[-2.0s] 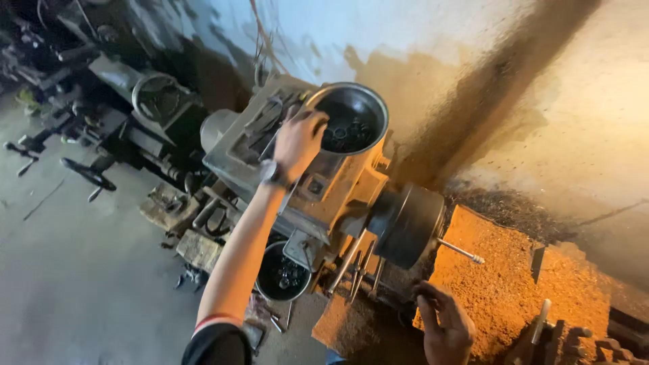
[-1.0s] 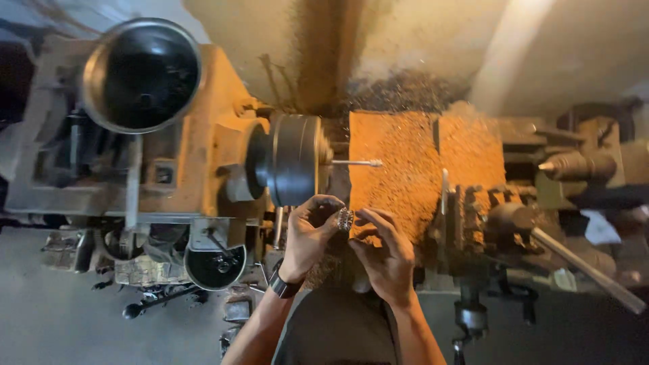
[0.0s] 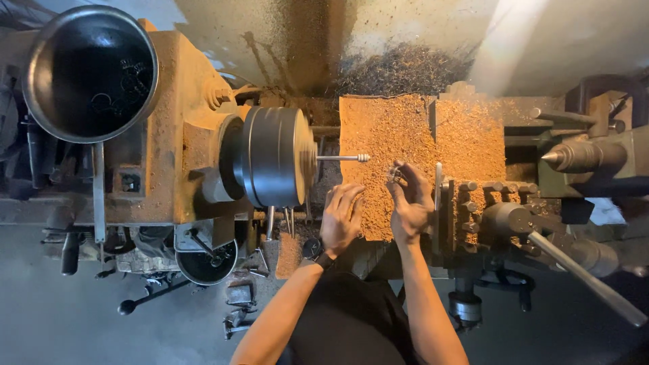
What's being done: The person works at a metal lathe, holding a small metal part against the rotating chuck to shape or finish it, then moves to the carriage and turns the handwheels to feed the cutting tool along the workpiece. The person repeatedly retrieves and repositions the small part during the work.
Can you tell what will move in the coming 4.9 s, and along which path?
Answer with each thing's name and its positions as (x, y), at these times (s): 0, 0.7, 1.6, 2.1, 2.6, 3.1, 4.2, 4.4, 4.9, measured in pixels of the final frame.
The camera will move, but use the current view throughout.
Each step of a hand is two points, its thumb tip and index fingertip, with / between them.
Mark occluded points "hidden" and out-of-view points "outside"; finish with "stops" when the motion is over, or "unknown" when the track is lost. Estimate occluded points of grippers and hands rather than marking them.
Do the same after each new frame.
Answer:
small metal ring: (394, 174) (369, 157) (370, 156) (369, 154) (372, 156) hidden (370, 156) stops
left hand: (361, 200)/(361, 187) (363, 159)/(367, 148) stops
right hand: (391, 182)/(408, 164) (368, 163)/(370, 153) (371, 159)/(366, 153) (371, 158)/(366, 155) (370, 159)/(364, 158) (370, 156)/(364, 160) (370, 159)/(363, 155) (371, 157)/(363, 160) (370, 154)/(363, 161)

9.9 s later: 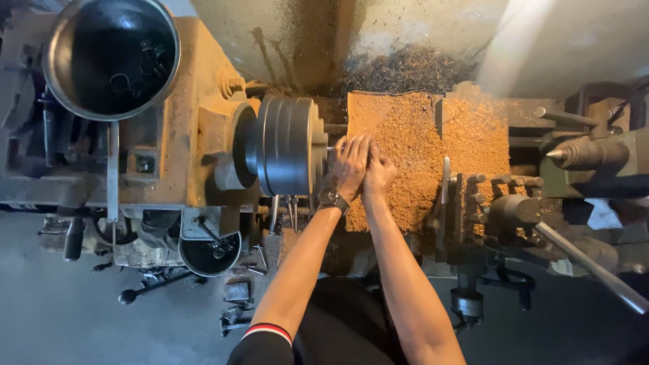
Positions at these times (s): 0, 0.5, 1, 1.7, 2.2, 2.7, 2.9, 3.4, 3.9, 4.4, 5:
small metal ring: hidden (395, 182) (388, 182) (385, 176) (372, 149) hidden hidden hidden (375, 148) (374, 149) (396, 170)
left hand: (362, 151)/(367, 134) (375, 190)/(382, 187) (372, 186)/(386, 185) (378, 183)/(378, 170) (365, 154)/(369, 139) (368, 151)/(370, 138) (368, 152)/(370, 138) (368, 151)/(370, 138) (367, 151)/(371, 139) (368, 151)/(370, 139) (376, 184)/(374, 169)
right hand: (375, 144)/(365, 157) (388, 188)/(402, 171) (383, 190)/(393, 172) (392, 175)/(389, 169) (373, 154)/(370, 151) (375, 151)/(369, 152) (374, 150)/(369, 150) (374, 150)/(366, 154) (374, 151)/(368, 153) (375, 151)/(369, 149) (391, 172)/(397, 164)

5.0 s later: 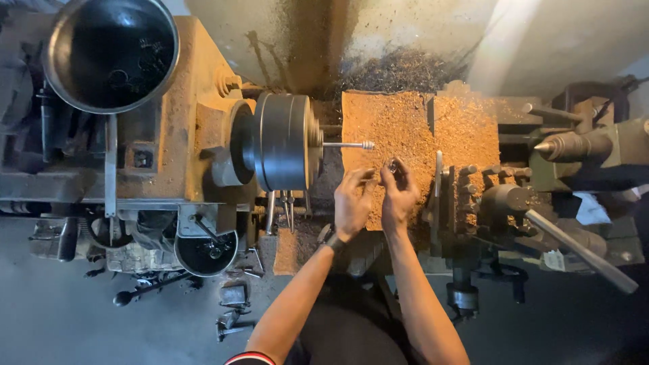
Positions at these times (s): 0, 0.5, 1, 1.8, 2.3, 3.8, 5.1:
small metal ring: (392, 166) (385, 195) hidden hidden hidden hidden hidden
left hand: (373, 179)/(372, 165) (378, 198)/(381, 191) (254, 270)/(250, 268) (51, 146)/(37, 132) (94, 65)/(100, 64) (362, 165)/(366, 139) (368, 150)/(371, 136)
right hand: (387, 168)/(393, 161) (381, 206)/(392, 185) (295, 280)/(286, 262) (293, 220)/(291, 204) (323, 211)/(319, 195) (371, 154)/(370, 151) (374, 151)/(369, 151)

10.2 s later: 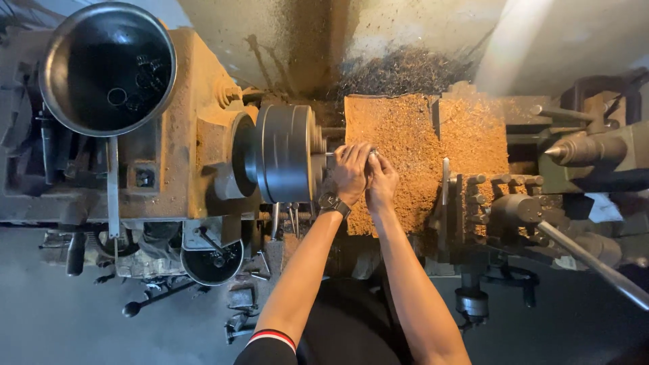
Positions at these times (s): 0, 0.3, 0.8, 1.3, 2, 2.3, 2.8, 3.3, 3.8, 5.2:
small metal ring: (373, 152) (374, 149) (373, 150) (371, 151) (371, 151) (371, 151) (394, 168) (383, 188) (382, 189) (371, 148)
left hand: (369, 156)/(370, 143) (368, 151)/(369, 140) (367, 154)/(369, 143) (366, 154)/(368, 143) (364, 155)/(367, 141) (367, 156)/(367, 144) (373, 188)/(372, 170) (370, 192)/(381, 190) (376, 196)/(380, 190) (365, 153)/(367, 140)
right hand: (375, 156)/(370, 151) (374, 153)/(369, 154) (374, 154)/(368, 153) (373, 154)/(368, 154) (373, 151)/(366, 154) (374, 153)/(369, 151) (390, 165)/(391, 163) (379, 195)/(391, 178) (387, 196)/(387, 182) (372, 153)/(367, 151)

